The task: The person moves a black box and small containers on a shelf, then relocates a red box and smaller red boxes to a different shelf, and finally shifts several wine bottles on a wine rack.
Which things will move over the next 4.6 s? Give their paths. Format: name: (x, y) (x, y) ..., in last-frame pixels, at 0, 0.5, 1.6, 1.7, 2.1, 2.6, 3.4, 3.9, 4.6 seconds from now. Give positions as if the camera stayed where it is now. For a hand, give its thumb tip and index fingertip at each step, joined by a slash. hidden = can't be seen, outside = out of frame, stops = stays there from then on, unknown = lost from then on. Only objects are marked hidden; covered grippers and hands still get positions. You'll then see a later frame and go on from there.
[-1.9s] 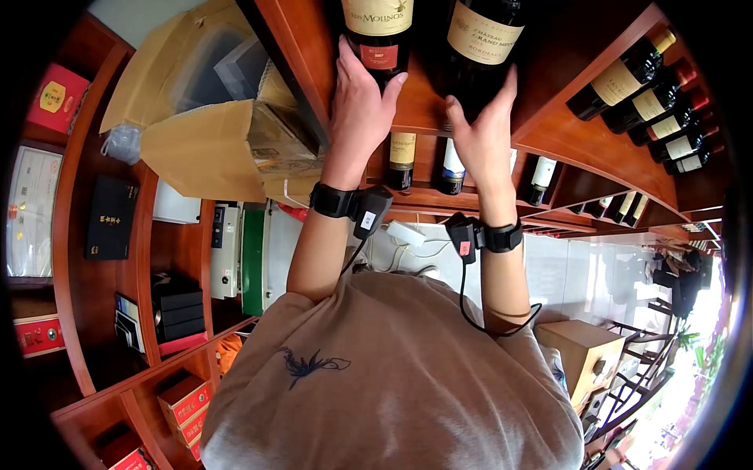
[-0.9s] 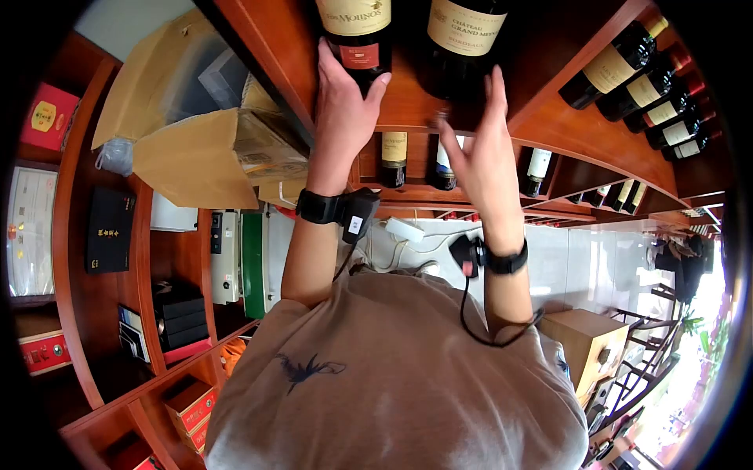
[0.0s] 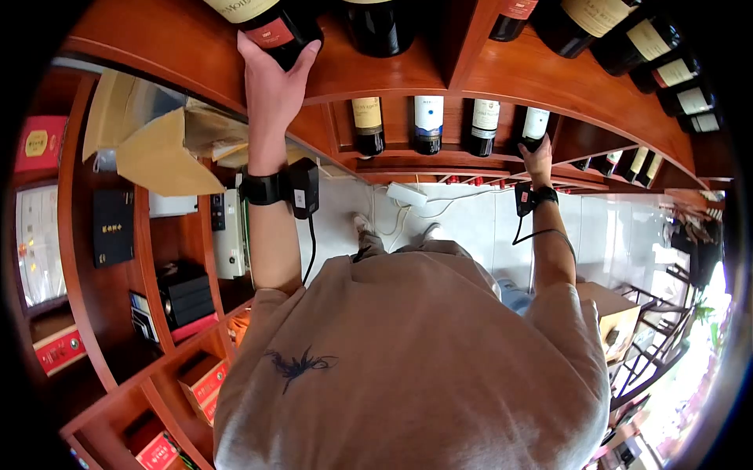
Los Molinos wine bottle with cream label and small red label: (255, 12) (273, 40) hidden hidden hidden hidden hidden hidden hidden
left hand: (318, 45)/(255, 23) (309, 45)/(267, 29) (312, 44)/(264, 19) (313, 43)/(266, 16) (311, 44)/(270, 19) (314, 44)/(273, 17) (313, 44)/(266, 16) (315, 43)/(262, 18) unknown
right hand: (520, 144)/(543, 132) (519, 143)/(539, 135) (469, 149)/(489, 135) (469, 149)/(490, 136) (469, 149)/(491, 137) (470, 149)/(492, 137) (470, 150)/(494, 134) (428, 147)/(451, 124) (416, 151)/(439, 134)

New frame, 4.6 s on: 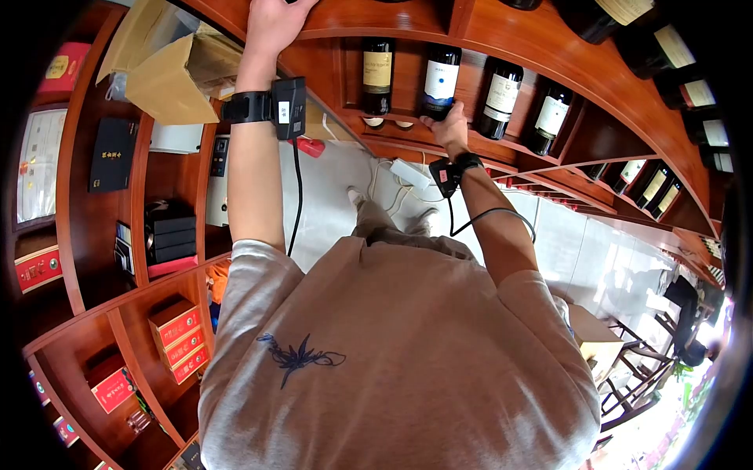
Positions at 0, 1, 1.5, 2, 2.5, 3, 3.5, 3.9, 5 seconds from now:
right hand: (421, 117)/(448, 107) (442, 128)/(457, 111) (444, 128)/(456, 116) (460, 131)/(465, 120) (562, 80)/(561, 62) outside outside outside outside

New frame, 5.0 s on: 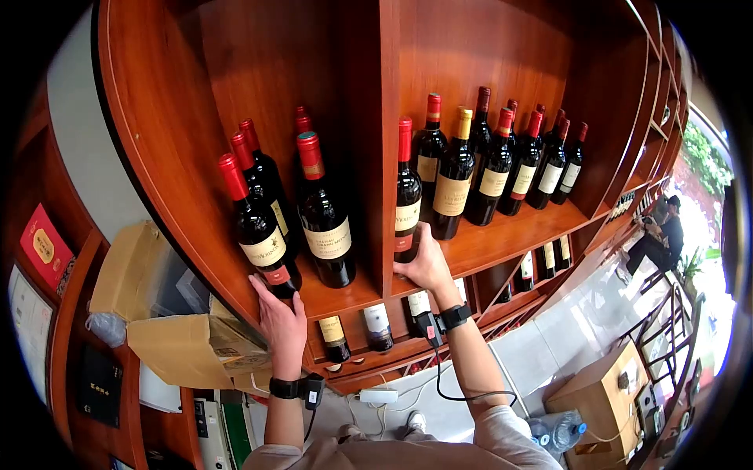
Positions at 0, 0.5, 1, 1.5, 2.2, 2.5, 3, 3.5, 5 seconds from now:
left hand: (294, 293)/(249, 275) (371, 339)/(350, 324) (431, 283)/(408, 251) (419, 254)/(385, 240) (420, 245)/(392, 232) stops
right hand: (388, 263)/(412, 224) (392, 261)/(412, 221) (423, 258)/(429, 229) (460, 236)/(470, 219) (454, 239)/(467, 205) (454, 241)/(469, 204) (451, 242)/(465, 204) (439, 231)/(456, 195) (442, 237)/(457, 205)

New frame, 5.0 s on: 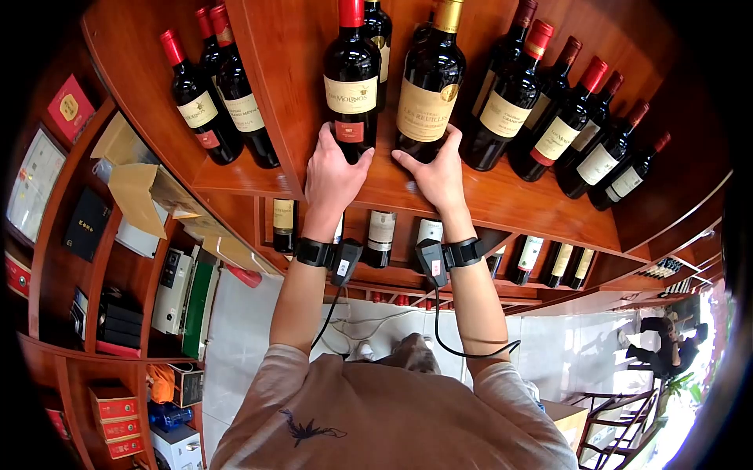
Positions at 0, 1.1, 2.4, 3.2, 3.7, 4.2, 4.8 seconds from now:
Chateau Grand wine bottle with cream label and red-gold cap: (505, 110) (505, 114) (507, 114) (506, 116) (507, 120) (506, 123) (518, 128)
left hand: (368, 149)/(330, 124) (373, 151)/(321, 115) (436, 157)/(402, 111) unknown
right hand: (397, 153)/(441, 124) (468, 159)/(504, 141) (469, 160)/(506, 142) (469, 159)/(509, 140) (468, 167)/(506, 146) (469, 169)/(504, 146) (529, 172)/(567, 152)

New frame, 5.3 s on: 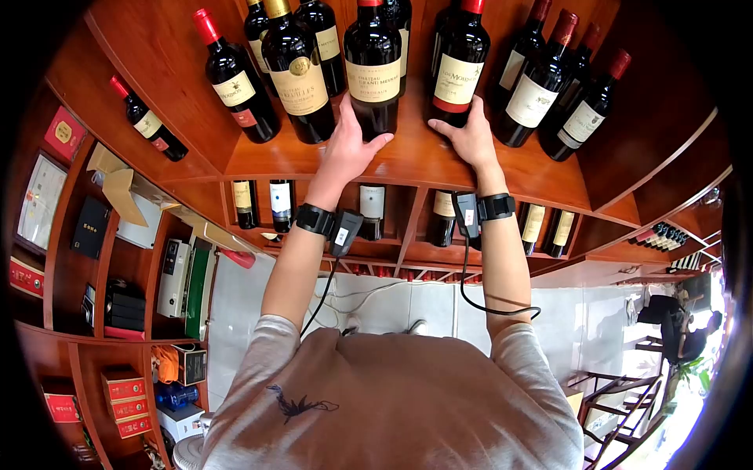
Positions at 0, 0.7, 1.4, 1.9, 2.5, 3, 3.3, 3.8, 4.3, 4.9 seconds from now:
right hand: (432, 121)/(464, 95) (436, 138)/(469, 107) (434, 139)/(471, 105) (506, 148)/(545, 114) (508, 151)/(532, 122) (510, 156)/(535, 128) (511, 157)/(536, 128) (512, 161)/(537, 128) (555, 145)/(577, 131) (559, 160)/(576, 145)

